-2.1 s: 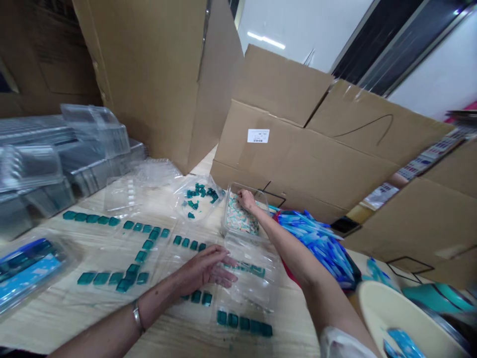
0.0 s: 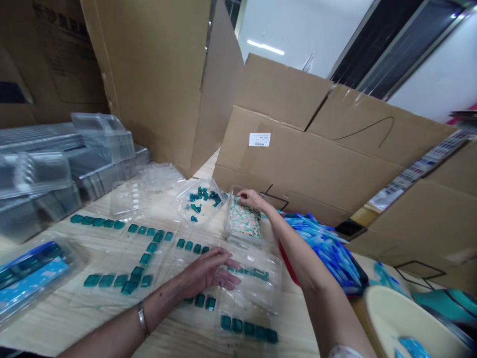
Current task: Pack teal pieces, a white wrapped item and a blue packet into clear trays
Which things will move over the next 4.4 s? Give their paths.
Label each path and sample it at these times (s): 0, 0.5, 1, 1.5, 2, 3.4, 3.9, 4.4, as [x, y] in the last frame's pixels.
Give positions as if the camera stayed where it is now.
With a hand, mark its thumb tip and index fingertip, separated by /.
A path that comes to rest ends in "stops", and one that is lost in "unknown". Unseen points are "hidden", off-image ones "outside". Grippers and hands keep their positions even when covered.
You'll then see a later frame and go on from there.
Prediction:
right hand: [240, 200]/[237, 198] [243, 204]/[241, 200] [253, 216]/[249, 208] [245, 220]/[245, 219] unknown

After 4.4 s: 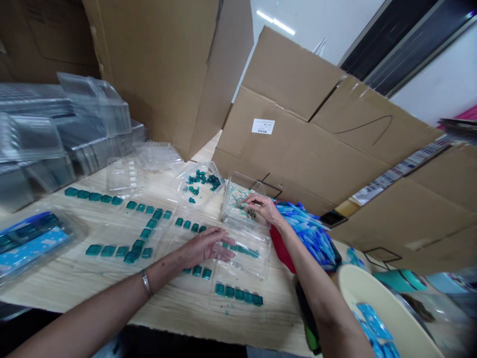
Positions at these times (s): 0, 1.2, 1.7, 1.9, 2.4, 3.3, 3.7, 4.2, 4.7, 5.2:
clear plastic tray: [241, 252] [241, 251] [244, 254] [246, 267] [253, 289] [253, 297] [273, 305] [264, 318] [292, 337] [296, 347]
white wrapped item: hidden hidden [237, 252] [239, 263] [238, 281] [232, 293] [250, 312] [241, 328] [266, 341] [267, 352]
blue plastic tube: hidden hidden hidden hidden hidden hidden [321, 282] [276, 295] [302, 310] [305, 323]
left hand: [224, 233]/[227, 235] [224, 231]/[227, 234] [230, 237]/[231, 238] [237, 252]/[237, 248] [239, 270]/[237, 264] [231, 281]/[232, 276] [248, 294]/[252, 289] [247, 318]/[247, 302] [271, 326]/[269, 312] [268, 329]/[268, 324]
right hand: [246, 206]/[246, 205] [241, 204]/[241, 203] [238, 259]/[240, 248] [238, 266]/[239, 259] [246, 274]/[244, 276] [305, 228]/[302, 229] [331, 287]/[324, 271] [364, 324]/[361, 320] [344, 320]/[335, 303] [371, 341]/[352, 326]

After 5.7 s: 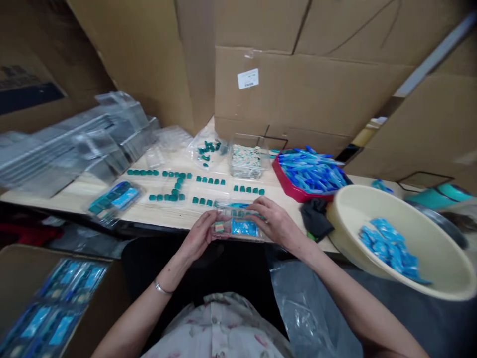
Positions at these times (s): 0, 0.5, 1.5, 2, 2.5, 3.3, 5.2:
clear plastic tray: [238, 222] [174, 240] [174, 230] [174, 229] [175, 231] [170, 229] [118, 198]
white wrapped item: [219, 228] [152, 254] [152, 244] [151, 244] [148, 246] [144, 249] [99, 213]
blue plastic tube: [238, 206] [177, 222] [173, 215] [172, 215] hidden hidden hidden
light blue packet: [244, 228] [184, 242] [183, 229] [179, 231] [183, 233] [180, 229] hidden
clear insert with teal pieces: [177, 186] [177, 186] [183, 188] [170, 237] [174, 222] [168, 221] [111, 197]
left hand: [216, 215]/[221, 214] [147, 243]/[154, 238] [146, 235]/[151, 232] [140, 236]/[152, 232] [151, 233]/[153, 227] [136, 236]/[143, 232] [156, 130]/[155, 131]
right hand: [252, 217]/[247, 212] [194, 200]/[186, 196] [185, 189]/[175, 190] [165, 230]/[158, 222] [159, 205]/[161, 217] [163, 208]/[166, 200] [235, 202]/[232, 204]

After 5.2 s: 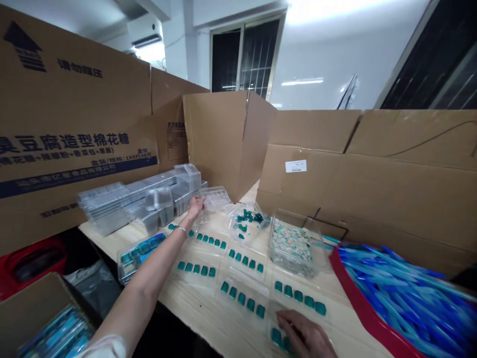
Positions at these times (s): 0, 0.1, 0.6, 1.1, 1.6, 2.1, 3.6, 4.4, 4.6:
clear plastic tray: [215, 198] [219, 196] [277, 255] [297, 287] [298, 287] [293, 283] stops
left hand: [206, 195]/[204, 195] [207, 197]/[205, 196] [256, 245]/[255, 243] [277, 266]/[278, 263] [275, 267]/[276, 268] stops
right hand: [280, 319]/[274, 318] [283, 312]/[276, 308] [303, 272]/[302, 257] [326, 239]/[319, 235] [306, 228]/[303, 231] [302, 228]/[303, 229] [304, 234]/[302, 230] [296, 232]/[296, 232] [292, 232]/[291, 231]

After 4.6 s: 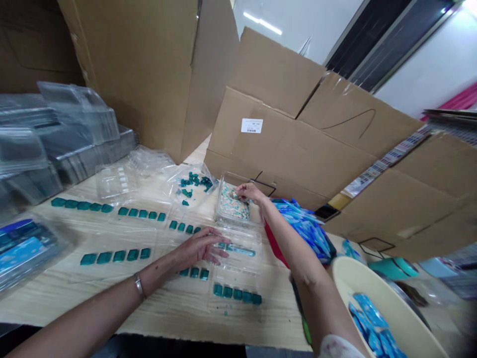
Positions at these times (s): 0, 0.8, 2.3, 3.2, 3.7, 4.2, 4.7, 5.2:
right hand: [237, 194]/[236, 193] [235, 198]/[233, 195] [235, 197]/[233, 196] [237, 202]/[232, 203] [239, 197]/[238, 198] [239, 200]/[239, 203] [243, 194]/[240, 196] [235, 199]/[234, 199]

